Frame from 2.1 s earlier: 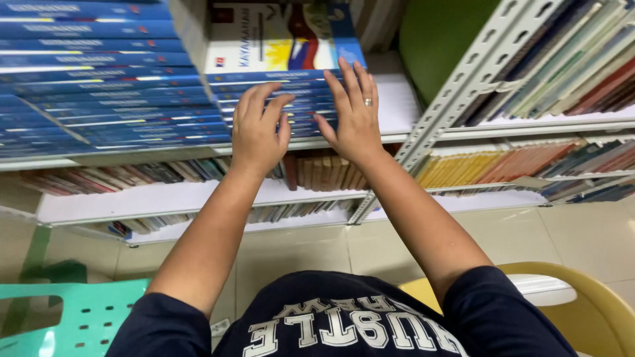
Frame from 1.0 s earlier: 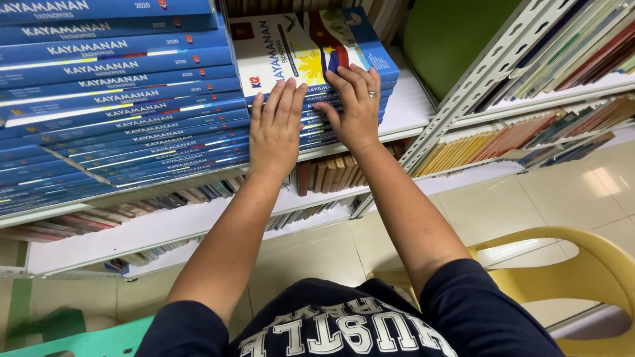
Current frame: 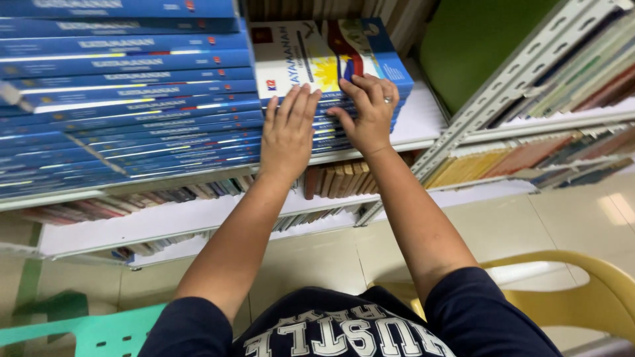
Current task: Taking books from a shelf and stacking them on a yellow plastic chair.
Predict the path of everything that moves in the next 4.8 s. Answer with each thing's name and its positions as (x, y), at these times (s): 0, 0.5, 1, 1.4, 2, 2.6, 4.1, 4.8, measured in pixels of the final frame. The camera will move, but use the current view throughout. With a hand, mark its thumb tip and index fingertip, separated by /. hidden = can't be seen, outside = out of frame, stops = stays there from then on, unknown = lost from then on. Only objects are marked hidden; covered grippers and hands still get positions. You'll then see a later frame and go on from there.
pair of white and blue Kayamanan textbooks: (327, 58) (327, 58) (327, 58) (328, 58) (325, 56) (335, 94) (325, 156) (393, 213)
left hand: (309, 126)/(317, 92) (303, 123)/(313, 92) (313, 128)/(317, 90) (325, 138)/(318, 85) (309, 115)/(298, 99) (334, 119)/(334, 111) (290, 160)/(307, 143) (369, 199)/(357, 189)
right hand: (327, 109)/(343, 83) (326, 112)/(341, 84) (329, 119)/(346, 81) (328, 117)/(336, 69) (325, 104)/(326, 69) (328, 148)/(354, 115) (346, 162)/(373, 116) (401, 228)/(408, 210)

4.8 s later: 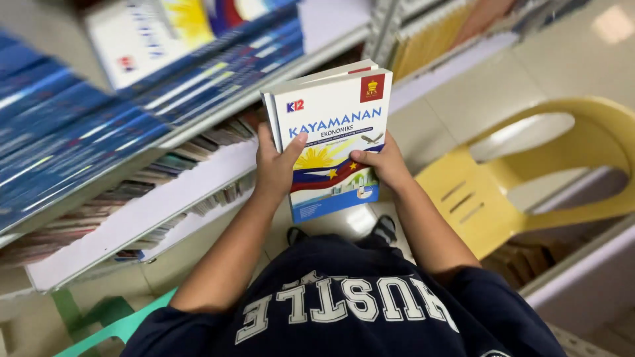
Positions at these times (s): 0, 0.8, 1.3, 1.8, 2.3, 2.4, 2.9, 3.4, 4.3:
pair of white and blue Kayamanan textbooks: (331, 144) (474, 197) (486, 192) (492, 191) (493, 180) (496, 178) (515, 163) stops
white and blue Kayamanan textbook: (184, 22) (184, 22) (184, 22) (184, 22) (184, 22) (184, 22) (184, 22) (184, 22) (198, 6)
left hand: (302, 136)/(288, 127) (448, 187)/(445, 168) (462, 183)/(456, 170) (454, 209)/(452, 212) (455, 202)/(451, 208) (461, 202)/(453, 205) (450, 148)/(448, 128) (330, 79)/(320, 58) (206, 73)/(212, 53)
right hand: (353, 153)/(357, 128) (475, 212)/(470, 214) (488, 206)/(485, 209) (498, 185)/(498, 178) (504, 181)/(510, 168) (494, 185)/(506, 169) (473, 167)/(490, 148) (355, 85)/(357, 43) (193, 55)/(204, 26)

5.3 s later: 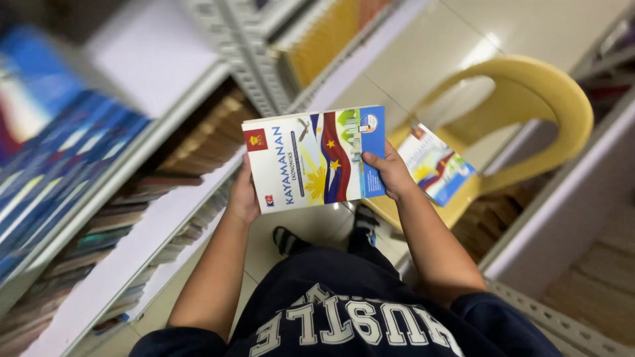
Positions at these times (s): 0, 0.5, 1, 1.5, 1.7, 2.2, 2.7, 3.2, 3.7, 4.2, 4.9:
white and blue Kayamanan textbook: (316, 159) (382, 152) (389, 130) (392, 124) (392, 124) (392, 124) (392, 124) (392, 124) (392, 124) (392, 124) hidden
white and blue Kayamanan textbook: (15, 109) (15, 109) (15, 109) (15, 109) (15, 109) (15, 109) (25, 131) (212, 154) (332, 147) (379, 149) (387, 127)
left hand: (243, 159)/(270, 154) (353, 139)/(351, 130) (365, 124)/(363, 109) (325, 114)/(316, 98) (252, 126)/(234, 110) (32, 233)/(15, 225) outside/(10, 213) (155, 190)/(146, 171) (307, 132)/(302, 128) (358, 130)/(358, 125) (353, 117)/(350, 103)
right hand: (363, 156)/(362, 139) (409, 151)/(413, 151) (413, 147)/(426, 139) (349, 111)/(357, 89) (282, 109)/(282, 78) (16, 203)/outside (66, 197)/(6, 181) (191, 93)/(219, 56) (370, 119)/(366, 122) (420, 132)/(427, 130) (386, 119)/(393, 107)

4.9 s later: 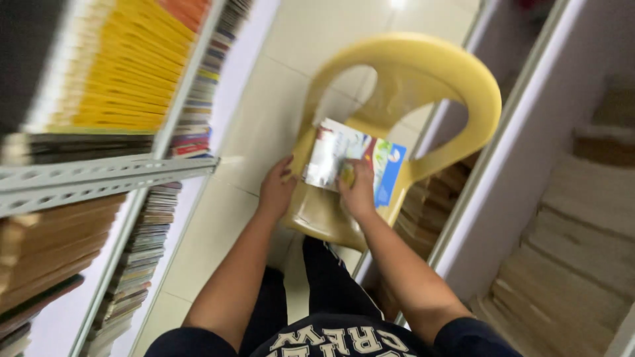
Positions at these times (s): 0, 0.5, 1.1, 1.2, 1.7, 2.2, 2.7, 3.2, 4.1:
white and blue Kayamanan textbook: (355, 162) (363, 143) (363, 143) (363, 143) (363, 143) (363, 143) (363, 143) hidden hidden
white and blue Kayamanan textbook: outside outside outside outside outside (222, 237) (345, 176) (359, 149) (290, 250)
left hand: (295, 179)/(290, 157) (24, 330)/(4, 314) outside outside outside (152, 250)/(159, 226) (298, 167)/(302, 156) (313, 149)/(306, 133) outside
right hand: (339, 178)/(348, 161) (33, 333)/outside outside outside outside (274, 202)/(286, 186) (389, 171)/(396, 163) (379, 157)/(400, 140) outside

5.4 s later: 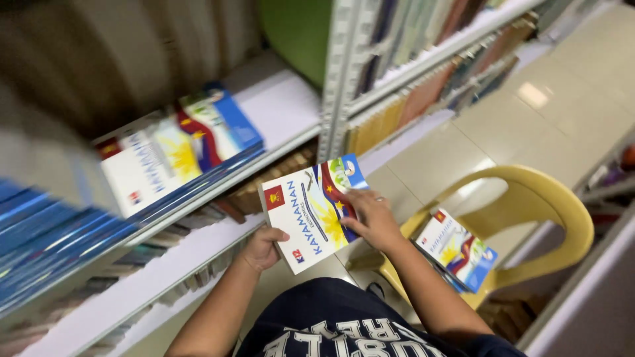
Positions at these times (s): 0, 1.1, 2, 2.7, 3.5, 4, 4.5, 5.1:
white and blue Kayamanan textbook: (317, 212) (457, 247) hidden (464, 233) (464, 233) (464, 233) hidden hidden
white and blue Kayamanan textbook: (179, 149) (179, 149) (179, 149) (230, 171) (385, 227) (448, 255) (451, 244) (456, 231)
left hand: (285, 236)/(300, 211) (424, 233)/(420, 218) (233, 218)/(227, 205) (177, 215)/(199, 197) (366, 209)/(368, 206) (439, 225)/(437, 213) (433, 218)/(426, 202) (322, 211)/(312, 195)
right hand: (340, 223)/(343, 195) (491, 263)/(504, 262) (248, 206)/(229, 174) (233, 223)/(213, 200) (432, 212)/(426, 218) (498, 251)/(497, 251) (491, 240)/(505, 237) (357, 203)/(354, 179)

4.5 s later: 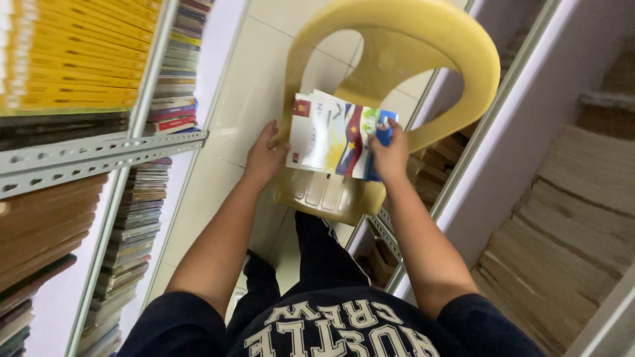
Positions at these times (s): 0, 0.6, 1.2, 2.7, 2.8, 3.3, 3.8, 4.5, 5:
white and blue Kayamanan textbook: (342, 137) (348, 107) (348, 107) (348, 107) (348, 107) hidden hidden hidden hidden
white and blue Kayamanan textbook: outside outside outside (326, 171) (339, 154) (340, 127) (295, 187) stops
left hand: (288, 146)/(272, 120) (80, 303)/(52, 284) outside (278, 173)/(273, 144) (289, 157)/(289, 138) (263, 143)/(242, 111) (13, 345)/outside outside outside
right hand: (371, 137)/(391, 120) (100, 290)/(53, 271) outside (371, 151)/(374, 147) (382, 143)/(386, 141) (346, 124)/(369, 97) (6, 334)/outside outside outside

